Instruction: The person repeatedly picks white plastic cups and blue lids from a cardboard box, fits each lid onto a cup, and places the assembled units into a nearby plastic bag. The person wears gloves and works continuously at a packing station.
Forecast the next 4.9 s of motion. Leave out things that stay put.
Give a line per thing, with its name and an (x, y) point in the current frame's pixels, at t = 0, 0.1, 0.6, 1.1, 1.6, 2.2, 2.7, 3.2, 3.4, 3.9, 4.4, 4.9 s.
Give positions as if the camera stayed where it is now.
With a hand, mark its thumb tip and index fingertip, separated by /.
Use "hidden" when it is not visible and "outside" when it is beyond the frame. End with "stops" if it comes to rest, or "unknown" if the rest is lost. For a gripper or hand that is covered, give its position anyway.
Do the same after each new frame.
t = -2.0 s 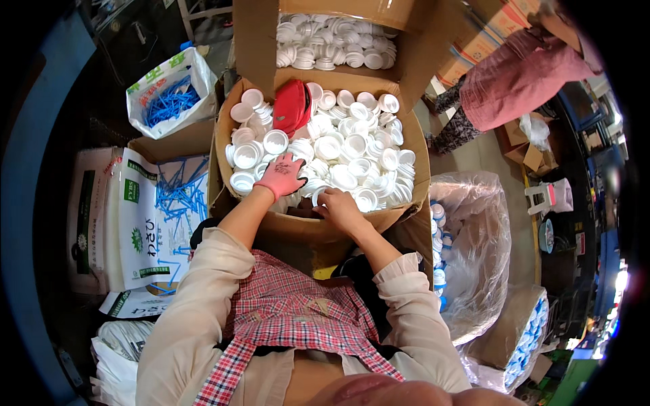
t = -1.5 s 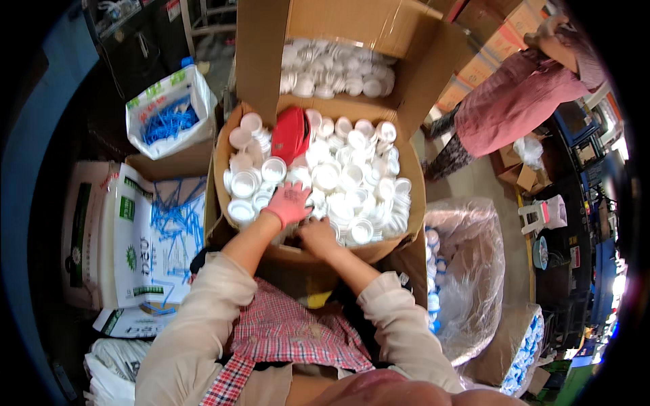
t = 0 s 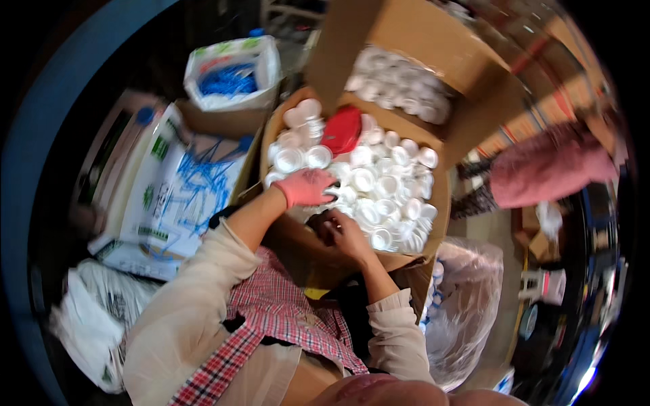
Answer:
dark brown cloth: (321, 225) (314, 225) (308, 217) (310, 218) (308, 214) (348, 214) (378, 233) (377, 232) (376, 231) (363, 230) (370, 216) (351, 218)
blue plastic lid: (246, 142) (246, 142) (246, 142) (244, 142) (164, 118) (328, 179) (371, 203) (357, 220) stops
blue plastic lid: (145, 115) (145, 115) (145, 115) (145, 115) (152, 110) (221, 135) (336, 184) (329, 172) (315, 176) (350, 180) (348, 191) (344, 170)
left hand: (328, 196)/(330, 181) (298, 174)/(297, 160) (229, 154)/(218, 148) (239, 146)/(232, 142) (157, 122)/(152, 119) (322, 166)/(321, 167) (357, 185)/(372, 204) (329, 176)/(329, 159) (312, 169)/(310, 154) (344, 156)/(363, 172) (343, 185)/(351, 177) (327, 140)/(357, 156)
right hand: (327, 222)/(327, 218) (325, 222)/(326, 219) (328, 228)/(330, 226) (329, 234)/(331, 230) (327, 228)/(330, 227) (348, 204)/(353, 195) (352, 211)/(358, 205) (377, 214)/(380, 211) (370, 213)/(373, 209) (346, 207)/(350, 200) (359, 194)/(364, 190) (388, 212)/(399, 214)

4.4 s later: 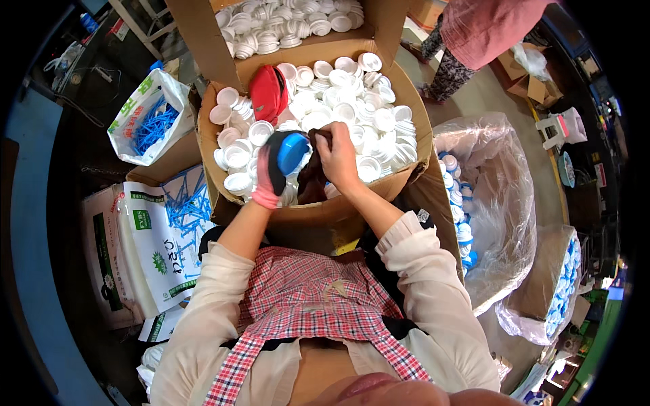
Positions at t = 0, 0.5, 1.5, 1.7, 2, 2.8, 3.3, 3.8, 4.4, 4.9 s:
dark brown cloth: (314, 171) (295, 186) (295, 186) (295, 186) (295, 186) (295, 186) (295, 186) (287, 177) (304, 175) (305, 188)
blue plastic lid: (292, 152) (277, 135) (292, 134) (291, 136) (291, 138) (301, 139) (294, 130) (255, 137) (277, 157) (312, 148)
white plastic cup: hidden (377, 145) (338, 124) (315, 137) (305, 137) (307, 146) (296, 134) (258, 144) (280, 165) (311, 155)
left hand: (288, 148)/(291, 135) (246, 119)/(285, 112) (264, 120)/(297, 107) (272, 122)/(301, 108) (313, 145)/(300, 112) (308, 151)/(310, 115) (283, 132)/(290, 121) (270, 155)/(259, 136) (289, 178)/(280, 151) (294, 157)/(297, 140)
right hand: (310, 145)/(313, 139) (363, 138)/(375, 134) (343, 140)/(343, 106) (319, 153)/(326, 121) (310, 155)/(315, 121) (322, 137)/(318, 124) (326, 126)/(326, 119) (306, 157)/(307, 155) (295, 159)/(298, 155) (314, 168)/(322, 128)

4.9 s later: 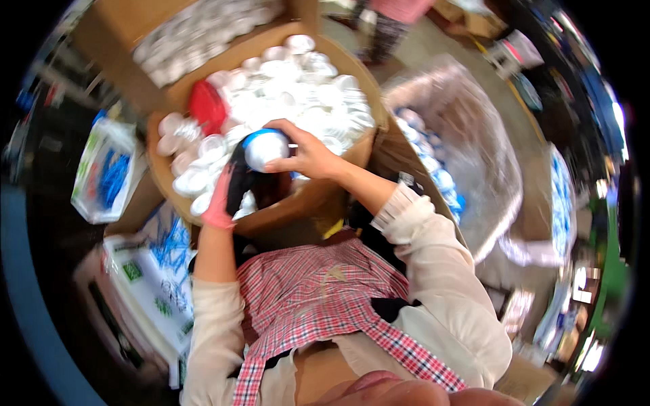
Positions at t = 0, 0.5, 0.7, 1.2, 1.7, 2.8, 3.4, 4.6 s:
blue plastic lid: (282, 170) (282, 170) (282, 170) (278, 174) (246, 160) (228, 152) stops
blue plastic lid: (265, 145) (438, 175) hidden hidden hidden hidden hidden hidden
white plastic cup: (267, 152) (435, 177) hidden hidden hidden hidden hidden hidden
white plastic cup: hidden hidden hidden hidden hidden (307, 154) (274, 136) (252, 146)
left hand: (251, 160)/(250, 141) (265, 189)/(264, 161) (259, 188)/(261, 168) (251, 189)/(248, 182) (235, 142)/(255, 135) (204, 136)/(242, 119) (205, 137)/(243, 118) (258, 147)/(256, 120)
right hand: (273, 164)/(270, 122) (432, 173)/(444, 170) (432, 157)/(441, 151) (289, 164)/(283, 157) (265, 136)/(265, 130) (302, 156)/(304, 147) (283, 152)/(276, 117) (271, 167)/(252, 134)

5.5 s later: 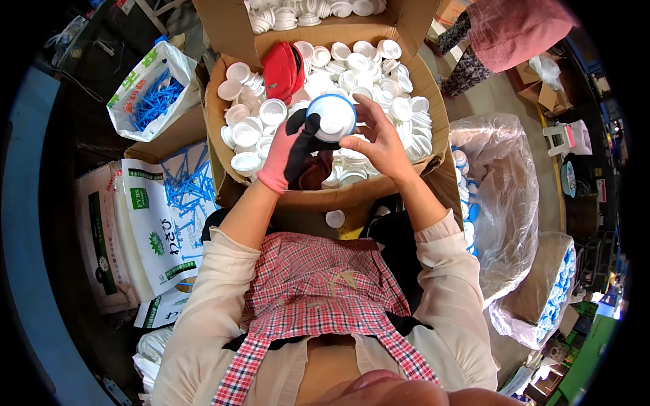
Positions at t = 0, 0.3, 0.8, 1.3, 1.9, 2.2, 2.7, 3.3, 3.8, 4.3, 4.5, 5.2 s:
blue plastic lid: (331, 116) (332, 119) (327, 118) (472, 151) (466, 218) hidden hidden hidden hidden hidden hidden hidden
white plastic cup: (331, 119) (330, 121) (327, 121) (469, 154) (463, 219) hidden hidden hidden hidden hidden hidden hidden
white plastic cup: (335, 218) (335, 218) (335, 218) (335, 218) (335, 218) (335, 218) (341, 223) (327, 203) (360, 148) (360, 163) (338, 179) hidden
left hand: (322, 127)/(323, 117) (315, 116)/(322, 112) (329, 131)/(310, 109) (309, 130)/(315, 125) (332, 145)/(331, 139) (338, 157)/(336, 151) (321, 164)/(318, 143) (322, 154)/(313, 137) (324, 148)/(317, 136) (339, 152)/(331, 146) (334, 144)/(327, 138) (243, 170)/(239, 170)
right hand: (341, 136)/(350, 104) (352, 129)/(348, 106) (348, 134)/(344, 107) (467, 164)/(478, 149) (467, 212)/(474, 222) (429, 195)/(429, 189) (338, 240)/(338, 236) (349, 218)/(334, 219) (370, 153)/(363, 139) (357, 172)/(355, 160) (341, 190)/(339, 180) (317, 185)/(316, 184)

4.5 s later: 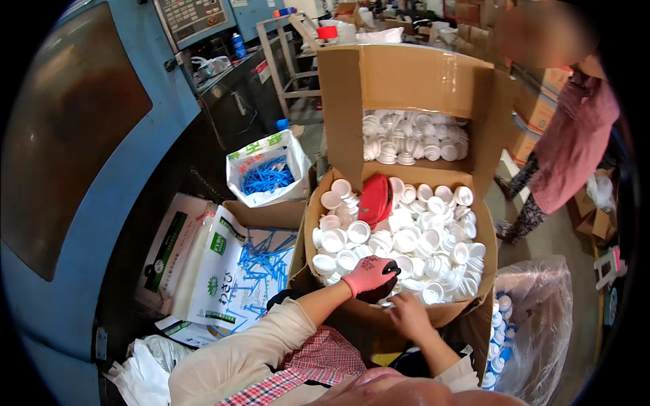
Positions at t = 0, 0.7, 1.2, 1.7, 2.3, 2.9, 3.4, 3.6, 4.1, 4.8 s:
left hand: (397, 273)/(393, 267) (320, 269)/(317, 268) (210, 314)/(215, 325) (219, 289)/(222, 299) (384, 279)/(385, 275) (403, 310)/(404, 301) (301, 252)/(295, 241) (262, 284)/(256, 281) (265, 294)/(268, 300) (278, 284)/(270, 282)
right hand: (389, 311)/(391, 303) (372, 303)/(372, 302) (360, 259)/(363, 262) (363, 289)/(367, 294) (410, 283)/(412, 275) (429, 271)/(444, 257) (438, 281)/(446, 277) (439, 280)/(445, 279) (441, 279)/(446, 278) (444, 284)/(449, 282)

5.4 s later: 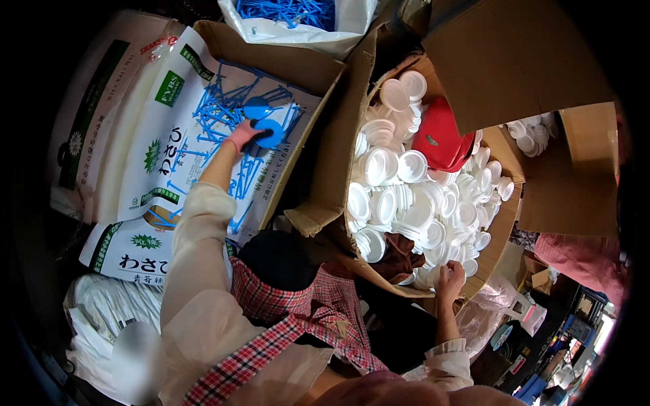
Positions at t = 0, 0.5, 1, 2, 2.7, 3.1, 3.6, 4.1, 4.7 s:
dark brown cloth: (397, 258) (397, 258) (397, 258) (397, 258) (395, 251) (445, 267) (448, 279) (430, 269) (466, 272)
blue plastic lid: (267, 133) (260, 132) (437, 214) (469, 245) (450, 230) (460, 258) (441, 265) (428, 261) (410, 255)
blue plastic lid: (257, 108) (267, 120) (463, 217) (443, 219) (452, 217) (452, 217) (452, 217) (425, 181) (469, 259)
left hand: (265, 132)/(254, 121) (254, 124)/(244, 115) (403, 201)/(417, 185) (433, 211)/(451, 199) (437, 226)/(454, 192) (450, 247)/(460, 221) (440, 237)/(445, 231) (417, 177)/(428, 158) (470, 241)/(471, 241)
right hand: (445, 264)/(449, 261) (438, 264)/(443, 262) (439, 246)/(446, 238) (468, 244)/(473, 237) (399, 259)/(397, 245) (439, 261)/(457, 252) (452, 259)/(462, 246) (434, 257)/(439, 236) (449, 266)/(464, 260)

